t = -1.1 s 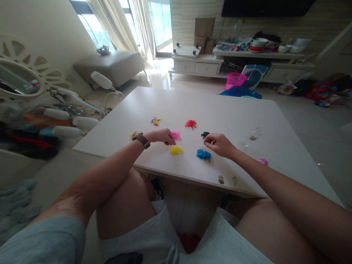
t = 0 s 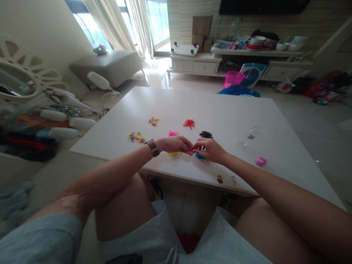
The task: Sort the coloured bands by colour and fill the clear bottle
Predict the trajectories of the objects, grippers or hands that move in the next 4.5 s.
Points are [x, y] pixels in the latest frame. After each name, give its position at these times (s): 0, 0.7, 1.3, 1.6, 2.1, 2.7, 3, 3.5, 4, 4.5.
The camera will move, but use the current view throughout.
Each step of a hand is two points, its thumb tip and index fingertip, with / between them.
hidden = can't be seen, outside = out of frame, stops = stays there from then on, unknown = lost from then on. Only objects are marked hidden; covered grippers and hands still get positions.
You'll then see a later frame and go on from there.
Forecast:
black rubber band: hidden hidden [195, 145] [195, 144] [195, 143] [196, 143] [195, 142] [195, 141] [195, 136] [196, 141]
left hand: [191, 152]/[194, 150] [188, 151]/[193, 149] [195, 146]/[194, 147] [195, 145]/[193, 147] [195, 144]/[193, 146] [196, 145]/[195, 145] [195, 145]/[194, 144] [195, 144]/[192, 143] [191, 139]/[188, 139] [195, 143]/[195, 143]
right hand: [194, 151]/[193, 152] [196, 147]/[195, 149] [197, 146]/[197, 148] [197, 147]/[196, 146] [197, 144]/[195, 146] [197, 143]/[196, 145] [197, 143]/[197, 146] [198, 142]/[198, 145] [203, 138]/[204, 141] [199, 143]/[199, 145]

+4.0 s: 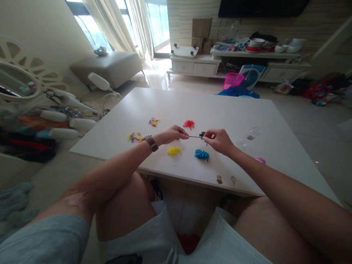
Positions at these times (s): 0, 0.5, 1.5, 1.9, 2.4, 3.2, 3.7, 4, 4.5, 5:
black rubber band: [195, 136] [196, 142] [195, 140] [196, 136] [213, 130] [210, 134] hidden hidden hidden hidden
left hand: [191, 140]/[188, 140] [195, 144]/[194, 144] [192, 140]/[191, 142] [192, 138]/[190, 139] [184, 133]/[188, 136] [185, 138]/[191, 138] [190, 130]/[196, 139] [195, 132]/[200, 142] [198, 135]/[200, 142] [197, 140]/[195, 142]
right hand: [203, 139]/[203, 141] [199, 143]/[199, 145] [200, 141]/[200, 143] [203, 137]/[203, 140] [215, 131]/[216, 133] [212, 135]/[210, 136] [197, 143]/[197, 144] [195, 147]/[196, 148] [196, 145]/[196, 148] [197, 143]/[198, 143]

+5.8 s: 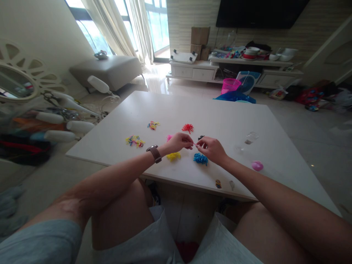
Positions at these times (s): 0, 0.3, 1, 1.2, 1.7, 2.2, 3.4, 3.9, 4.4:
left hand: [195, 145]/[194, 145] [195, 144]/[194, 145] [195, 144]/[193, 144] [195, 144]/[193, 144] [193, 143]/[191, 144] [187, 139]/[187, 139] [164, 130]/[164, 130] [158, 130]/[158, 129] [158, 132]/[161, 131]
right hand: [197, 146]/[198, 147] [197, 146]/[198, 148] [198, 145]/[197, 148] [198, 145]/[198, 148] [199, 145]/[198, 147] [202, 141]/[202, 143] [203, 147]/[201, 148] stops

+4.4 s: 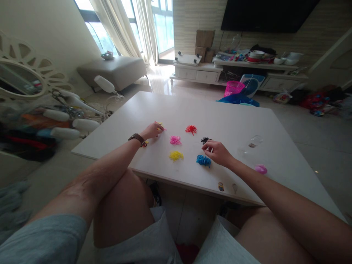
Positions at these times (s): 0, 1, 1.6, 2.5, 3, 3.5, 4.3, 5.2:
left hand: [162, 132]/[164, 132] [164, 130]/[166, 130] [162, 133]/[164, 132] [163, 134]/[164, 133] [163, 132]/[165, 131] [164, 126]/[165, 125] [100, 182]/[109, 173] [120, 170]/[123, 160]
right hand: [205, 151]/[202, 152] [205, 152]/[202, 153] [205, 152]/[202, 153] [205, 152]/[202, 153] [207, 149]/[204, 150] [209, 146]/[207, 147] outside [216, 201]/[213, 190]

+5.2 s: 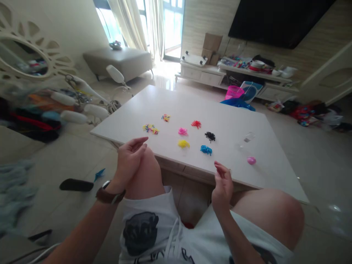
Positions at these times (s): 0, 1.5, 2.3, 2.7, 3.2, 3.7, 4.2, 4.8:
left hand: [148, 145]/[148, 139] [210, 107]/[227, 113] [194, 111]/[212, 117] [185, 115]/[211, 118] [199, 117]/[213, 126] [183, 96]/[183, 103] [163, 114]/[163, 112] [167, 123]/[167, 120]
right hand: [218, 174]/[216, 167] [238, 120]/[227, 110] [303, 146]/[273, 127] [294, 149]/[273, 129] [269, 145]/[246, 133] [254, 117]/[249, 126] [232, 131]/[229, 133] [231, 136]/[229, 137]

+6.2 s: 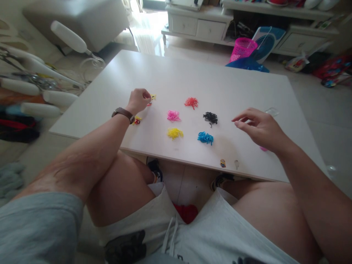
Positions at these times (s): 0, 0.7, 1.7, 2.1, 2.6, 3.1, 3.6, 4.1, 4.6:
left hand: [153, 101]/[151, 99] [151, 99]/[150, 97] [189, 109]/[187, 110] [209, 129]/[215, 137] [220, 152]/[228, 163] [213, 155]/[227, 165] [213, 157]/[227, 165] stops
right hand: [234, 123]/[232, 124] [282, 88]/[247, 89] [298, 86]/[259, 76] [278, 94]/[246, 82] [250, 103]/[221, 96] [249, 104]/[222, 96] [251, 104]/[226, 94] stops

